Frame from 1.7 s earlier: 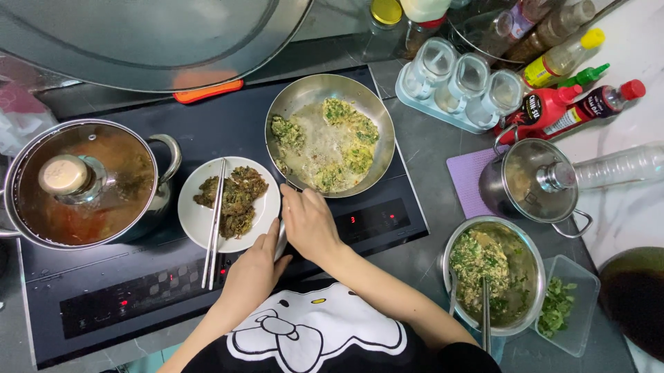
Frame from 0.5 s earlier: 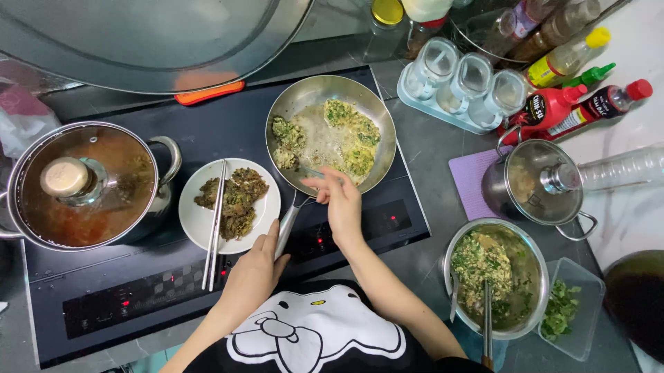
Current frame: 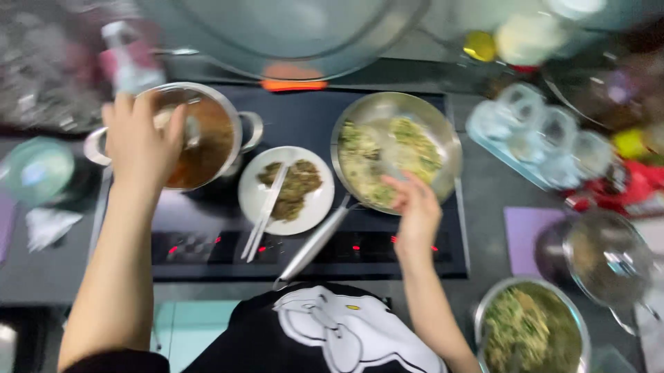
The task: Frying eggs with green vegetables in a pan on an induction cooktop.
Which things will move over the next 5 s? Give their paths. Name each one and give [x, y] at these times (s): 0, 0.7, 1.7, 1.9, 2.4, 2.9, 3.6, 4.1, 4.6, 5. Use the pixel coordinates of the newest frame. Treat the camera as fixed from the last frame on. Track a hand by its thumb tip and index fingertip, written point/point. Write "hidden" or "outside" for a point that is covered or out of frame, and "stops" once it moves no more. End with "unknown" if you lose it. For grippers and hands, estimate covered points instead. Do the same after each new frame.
glass pot lid with knob: [178, 135] [133, 87] [170, 120] [166, 120] [166, 122] [162, 124] [162, 126] [160, 123] [164, 125] [163, 128]
metal spoon: [382, 169] [263, 137] [393, 157] [386, 161] [367, 163] [390, 150] [364, 140] [392, 145] [374, 165] [379, 168]
piece of fried egg with greens: [360, 155] [225, 127] hidden hidden hidden hidden hidden hidden hidden hidden
piece of fried egg with greens: [352, 136] [352, 136] [352, 136] [352, 136] [352, 136] [352, 136] [353, 138] [358, 153] [353, 153] [353, 156]
left hand: [182, 116]/[161, 102] [125, 84]/[91, 60] [168, 119]/[121, 75] [164, 121]/[125, 86] [163, 120]/[123, 81] [160, 123]/[118, 84] [161, 125]/[119, 86] [158, 122]/[119, 87] [162, 126]/[118, 86] [161, 129]/[121, 90]
right hand: [412, 184]/[405, 171] [294, 144]/[283, 135] [411, 163]/[408, 161] [404, 166]/[400, 163] [376, 173]/[373, 166] [409, 157]/[403, 154] [373, 159]/[366, 143] [405, 158]/[402, 145] [394, 168]/[385, 164] [396, 174]/[386, 167]

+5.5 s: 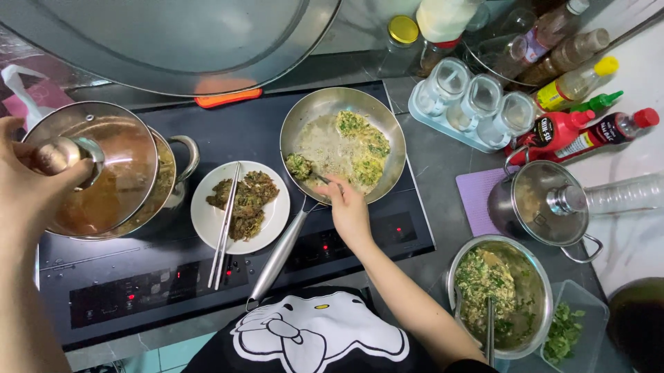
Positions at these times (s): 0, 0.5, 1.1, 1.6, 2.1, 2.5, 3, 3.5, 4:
glass pot lid with knob: [87, 168] [87, 166] [88, 168] [81, 163] [53, 152] [29, 154] [50, 157] [82, 158] [82, 160]
metal spoon: [317, 176] [316, 182] [324, 183] [344, 173] [277, 148] [137, 165] [289, 129] [331, 168] [314, 181]
piece of fried egg with greens: [299, 166] [299, 166] [300, 168] [320, 157] [238, 131] [125, 171] hidden hidden hidden
left hand: [86, 169]/[22, 134] [85, 168]/[22, 135] [85, 168]/[24, 135] [80, 163]/[49, 161] [46, 144]/outside [15, 146]/outside [43, 154]/outside [73, 158]/[46, 158] [77, 158]/[48, 158]
right hand: [331, 184]/[326, 177] [328, 189]/[323, 180] [344, 189]/[335, 181] [368, 182]/[359, 174] [312, 155]/[294, 146] [173, 191]/[144, 169] [320, 142]/[313, 135] [345, 176]/[341, 172] [330, 195]/[325, 187]

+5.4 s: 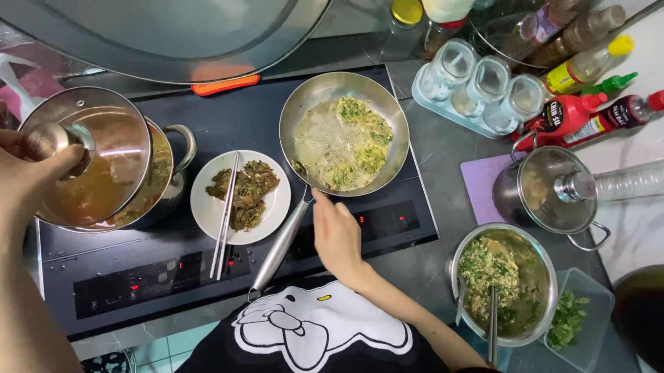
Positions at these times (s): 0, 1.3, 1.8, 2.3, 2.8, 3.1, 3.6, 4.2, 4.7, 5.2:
glass pot lid with knob: [80, 156] [79, 156] [76, 157] [41, 155] [3, 151] [1, 151] [85, 175] [113, 167] [111, 174] [111, 174]
metal spoon: [305, 178] [307, 178] [317, 163] [275, 144] [139, 186] [235, 129] [337, 129] [381, 147] [397, 164] [375, 158]
left hand: [73, 152]/[41, 147] [74, 154]/[52, 155] [70, 148]/[35, 143] [28, 148]/outside outside outside [66, 162]/[15, 129] [117, 164]/[67, 127] [293, 240]/[282, 214] [304, 249]/[290, 227]
right hand: [316, 209]/[316, 189] [319, 204]/[315, 190] [344, 174]/[336, 165] [312, 155]/[299, 144] [187, 212]/[163, 190] [297, 150]/[276, 136] [381, 158]/[368, 144] [420, 176]/[407, 162] [434, 181]/[419, 172] [377, 171]/[376, 156]

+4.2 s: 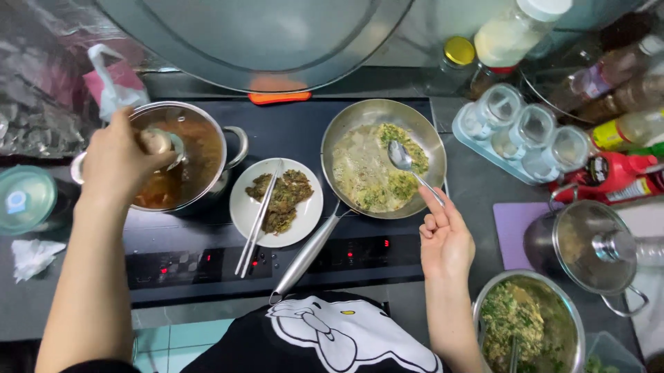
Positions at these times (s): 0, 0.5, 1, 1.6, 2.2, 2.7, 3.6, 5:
metal spoon: [412, 171] [426, 189] [405, 181] [388, 181] [393, 171] [372, 182] [358, 181] [353, 203]
left hand: [170, 153]/[135, 115] [317, 247]/[310, 221] [325, 259]/[314, 235] [324, 257]/[309, 247] stops
right hand: [448, 204]/[436, 189] [462, 210]/[447, 200] [405, 193]/[406, 179] [396, 195]/[394, 187] [404, 188]/[399, 182] [388, 198]/[386, 189] [371, 203]/[369, 190] [360, 233]/[361, 219]

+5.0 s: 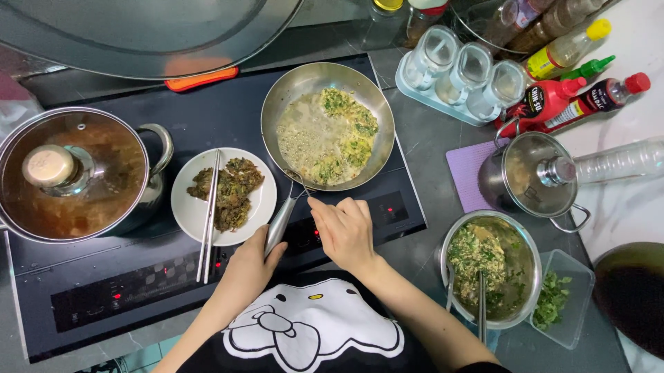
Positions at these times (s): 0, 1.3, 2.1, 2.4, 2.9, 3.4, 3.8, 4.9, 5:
metal spoon: [300, 182] [312, 177] [326, 156] [314, 157] [300, 175] [305, 181] [319, 148] [288, 169] [289, 173]
right hand: [313, 213]/[311, 199] [331, 187]/[326, 180] [354, 160]/[346, 160] [331, 173]/[327, 163] [317, 198]/[312, 185] [320, 208]/[317, 194] [348, 159]/[337, 154] [296, 198]/[294, 181] [292, 204]/[291, 187]

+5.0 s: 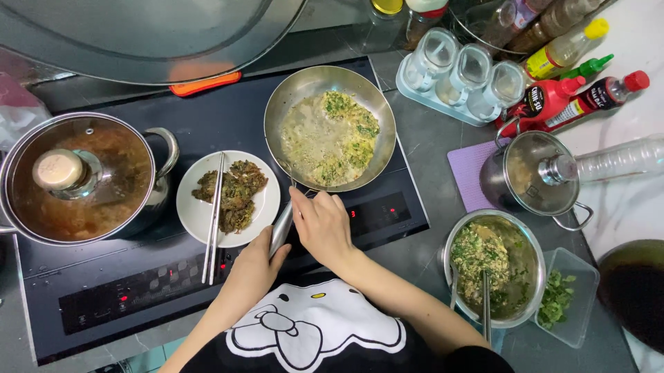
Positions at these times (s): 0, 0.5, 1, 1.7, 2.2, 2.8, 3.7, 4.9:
metal spoon: [290, 176] [290, 180] [296, 164] [256, 215] [306, 195] [316, 204] [330, 212] [576, 340]
left hand: [286, 248]/[272, 233] [285, 249]/[269, 230] [285, 246]/[269, 223] [229, 286]/[219, 261] [214, 301]/[210, 273] [228, 313]/[227, 286] [245, 315]/[243, 289] [305, 312]/[307, 292]
right hand: [294, 207]/[292, 190] [291, 214]/[289, 196] [326, 175]/[317, 169] [271, 250]/[267, 233] [329, 228]/[324, 214] [323, 241]/[327, 225] [343, 245]/[348, 229] outside/[589, 369]

